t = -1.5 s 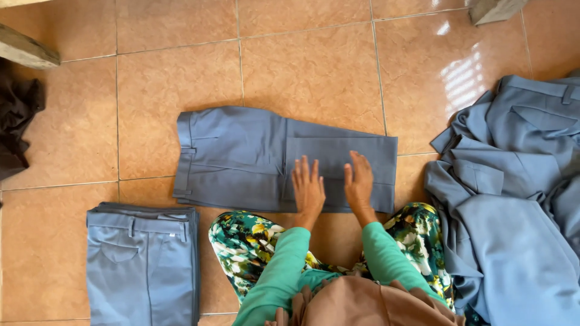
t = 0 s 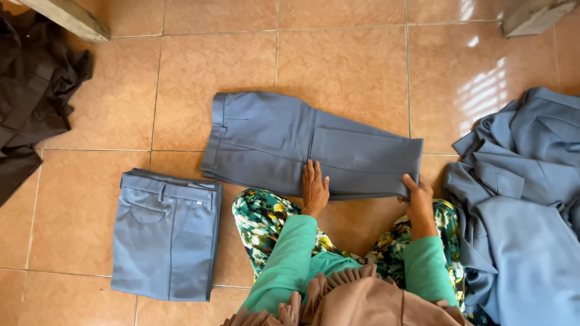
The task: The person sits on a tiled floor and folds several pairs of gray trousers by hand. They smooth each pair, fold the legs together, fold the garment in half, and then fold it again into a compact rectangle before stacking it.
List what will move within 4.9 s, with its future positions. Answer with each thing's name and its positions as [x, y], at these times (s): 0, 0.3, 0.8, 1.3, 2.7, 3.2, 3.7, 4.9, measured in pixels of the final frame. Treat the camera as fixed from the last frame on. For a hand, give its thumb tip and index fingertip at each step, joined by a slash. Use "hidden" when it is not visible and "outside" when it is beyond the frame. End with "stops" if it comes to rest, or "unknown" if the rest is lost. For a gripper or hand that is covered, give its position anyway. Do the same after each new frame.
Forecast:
blue-gray trousers: [310, 149] [342, 148] [347, 158] [338, 153] [336, 151] [335, 151] [332, 150] [335, 155]
left hand: [327, 176]/[318, 161] [360, 178]/[354, 162] [322, 157]/[331, 154] [298, 156]/[295, 152] [311, 162]/[302, 142] [315, 165]/[309, 150] [315, 166]/[309, 150] [302, 166]/[290, 155]
right hand: [403, 175]/[406, 172] [429, 166]/[432, 155] [355, 160]/[364, 141] [355, 186]/[358, 174] [349, 174]/[350, 162] [358, 164]/[369, 149] [366, 128]/[375, 114] [359, 185]/[365, 166]

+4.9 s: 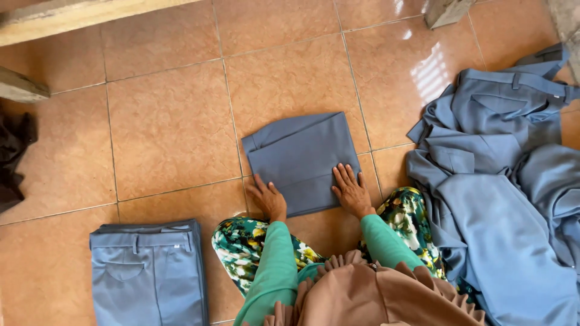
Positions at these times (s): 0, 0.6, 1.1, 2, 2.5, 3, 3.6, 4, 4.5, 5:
blue-gray trousers: [303, 163] [312, 164] [277, 191] [308, 150] [302, 155] [294, 184] [151, 226] [150, 290] [151, 288] [141, 297]
left hand: [273, 180]/[260, 173] [287, 192]/[267, 194] [265, 202]/[254, 198] [264, 175]/[254, 177] [313, 189]/[293, 196] [296, 217]/[283, 218] [152, 280]/[138, 271] outside outside outside
right hand: [331, 187]/[333, 168] [327, 217]/[330, 182] [327, 210]/[318, 201] [339, 184]/[338, 179] [322, 190]/[325, 187] [331, 166]/[344, 168] [188, 179]/[188, 159] [183, 250]/[189, 224] [182, 252]/[189, 227] [182, 228]/[180, 213]

